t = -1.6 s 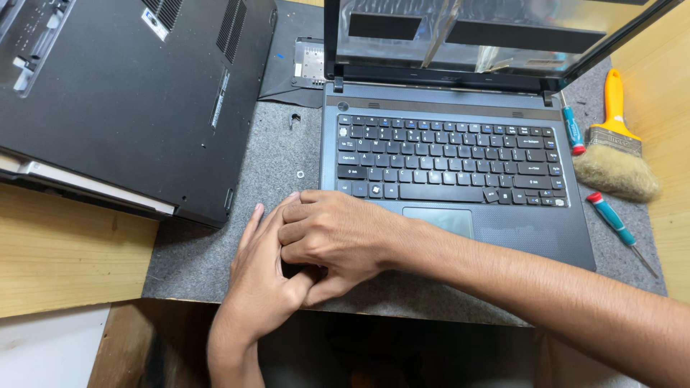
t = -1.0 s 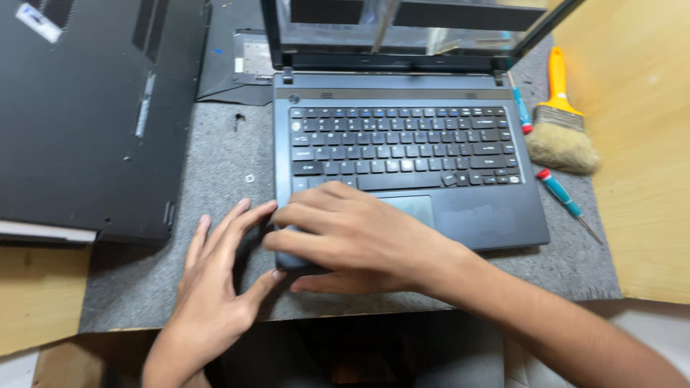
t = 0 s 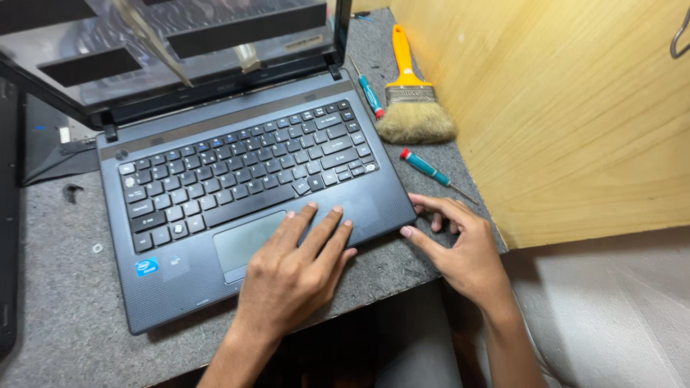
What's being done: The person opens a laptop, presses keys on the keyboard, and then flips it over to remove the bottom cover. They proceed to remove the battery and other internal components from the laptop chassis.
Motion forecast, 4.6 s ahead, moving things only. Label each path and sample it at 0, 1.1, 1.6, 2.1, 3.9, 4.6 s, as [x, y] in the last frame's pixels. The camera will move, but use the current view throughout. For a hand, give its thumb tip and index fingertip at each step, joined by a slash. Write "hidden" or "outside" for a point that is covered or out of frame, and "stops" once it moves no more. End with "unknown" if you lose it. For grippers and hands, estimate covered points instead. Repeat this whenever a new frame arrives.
dark gray Acer laptop: [250, 172] [256, 159] [250, 187] [266, 194] [266, 222] [239, 235]
left hand: [354, 251]/[350, 229] [149, 258]/[108, 224] [49, 269]/[98, 237] [115, 263]/[115, 222] [441, 228]/[443, 234] [406, 278]/[420, 272]
right hand: [407, 236]/[412, 199] outside [407, 215]/[432, 179] [393, 237]/[389, 221] unknown

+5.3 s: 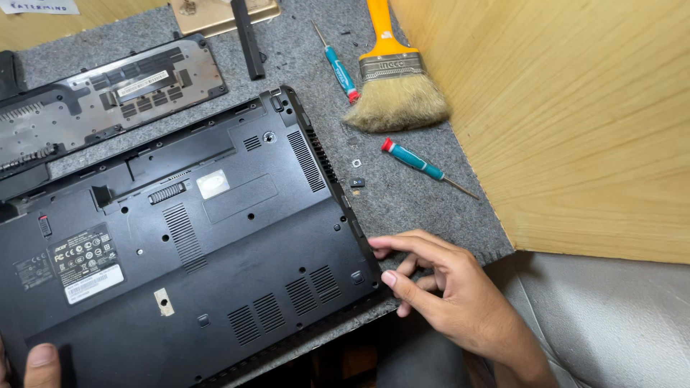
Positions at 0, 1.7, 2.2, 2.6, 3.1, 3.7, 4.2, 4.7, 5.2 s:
dark gray Acer laptop: [183, 250] [221, 261] [187, 269] [187, 266] [164, 267] [159, 267] [163, 262] [164, 265] [158, 266]
right hand: [387, 287]/[371, 254] [381, 301]/[374, 265] [382, 291]/[375, 256] [396, 290]/[367, 261] [370, 268]/[357, 239] [368, 290]/[359, 257] [382, 301]/[370, 262] [387, 309]/[370, 263] [392, 313]/[367, 271]

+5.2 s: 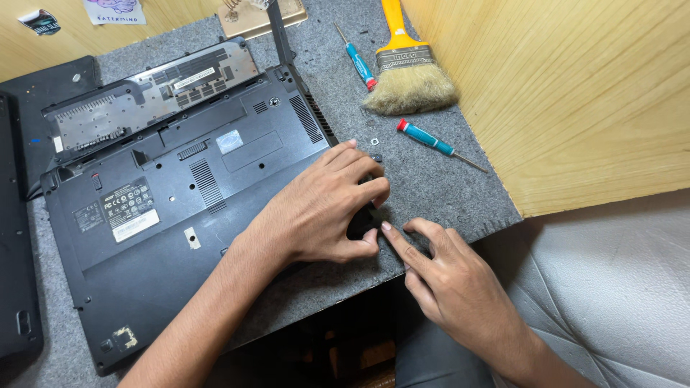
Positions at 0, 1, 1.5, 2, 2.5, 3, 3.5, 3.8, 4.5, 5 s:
dark gray Acer laptop: [212, 213] [213, 214] [214, 213] [212, 214] [211, 219] [207, 216] [188, 218] [201, 220] [122, 258] [109, 270]
left hand: [376, 248]/[374, 214] [381, 249]/[372, 221] [382, 252]/[374, 221] [383, 241]/[371, 218] [378, 242]/[372, 221] [359, 244]/[373, 220] [174, 353]/[15, 321] [199, 348]/[40, 310] [206, 349]/[134, 288] [156, 353]/[128, 292]
right hand: [408, 275]/[385, 234] [414, 277]/[385, 239] [417, 279]/[381, 243] [411, 284]/[381, 241] [417, 275]/[378, 238] [418, 276]/[379, 237] [312, 282]/[289, 231] [335, 264]/[318, 212] [199, 349]/[148, 346] [189, 342]/[180, 340]

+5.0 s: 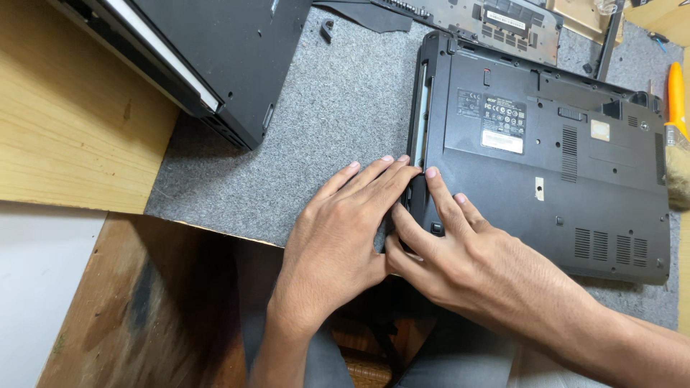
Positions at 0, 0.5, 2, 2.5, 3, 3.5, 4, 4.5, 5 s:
dark gray Acer laptop: [544, 164] [542, 165] [508, 149] [533, 155] [520, 160] [492, 171] [481, 165] [497, 163] [497, 162]
left hand: [386, 242]/[419, 174] [391, 249]/[419, 183] [407, 242]/[410, 175] [413, 247]/[414, 178] [423, 258]/[415, 183] [434, 284]/[413, 189] [433, 267]/[416, 190] [443, 263]/[417, 189] [442, 263]/[422, 190]
right hand: [424, 255]/[412, 246] [419, 263]/[408, 251] [425, 240]/[409, 208] [426, 74]/[483, 72] [433, 103]/[484, 95] [455, 107]/[486, 69] [475, 286]/[453, 229] [480, 288]/[474, 263] [477, 288]/[484, 269]

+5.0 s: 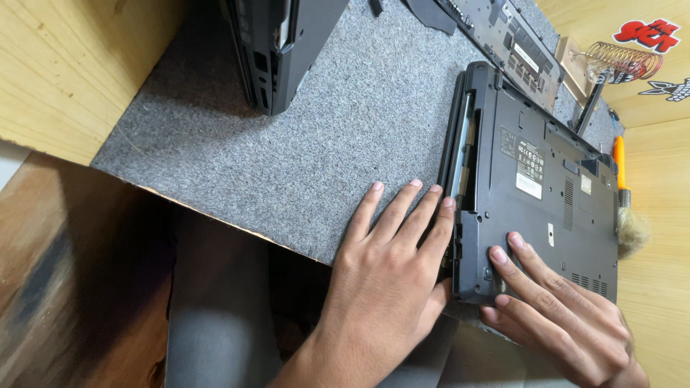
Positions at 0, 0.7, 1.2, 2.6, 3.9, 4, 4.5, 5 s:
dark gray Acer laptop: [539, 196] [546, 208] [509, 239] [524, 242] [518, 256] [511, 246] [538, 242] [537, 213]
left hand: [454, 287]/[454, 207] [525, 85]/[495, 78] [383, 161]/[424, 162] [441, 219]/[421, 194] [410, 228]/[437, 172] [416, 196]/[436, 146] [529, 319]/[545, 314] [492, 333]/[530, 271]
right hand: [486, 317]/[503, 300] [569, 237]/[604, 196] [531, 286]/[537, 246] [569, 301]/[571, 251] [604, 188]/[596, 183] [604, 192]/[598, 185] [639, 232]/[644, 211] [610, 289]/[600, 278]

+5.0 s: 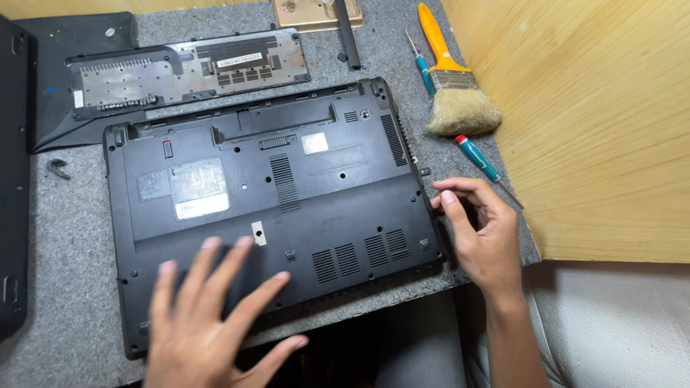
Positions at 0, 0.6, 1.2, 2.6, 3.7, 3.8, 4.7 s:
dark gray Acer laptop: [278, 216] [281, 216] [251, 241] [279, 233] [256, 230] [258, 228] [258, 216]
left hand: [306, 345]/[284, 279] [381, 290]/[367, 242] [399, 333]/[363, 260] [392, 367]/[373, 319] [336, 361]/[303, 275] [345, 355]/[310, 269] [287, 323]/[247, 268]
right hand: [447, 198]/[437, 193] [453, 210]/[444, 190] [436, 198]/[423, 179] [428, 327]/[410, 325] [486, 211]/[476, 194] [441, 213]/[436, 192] [361, 327]/[357, 286]

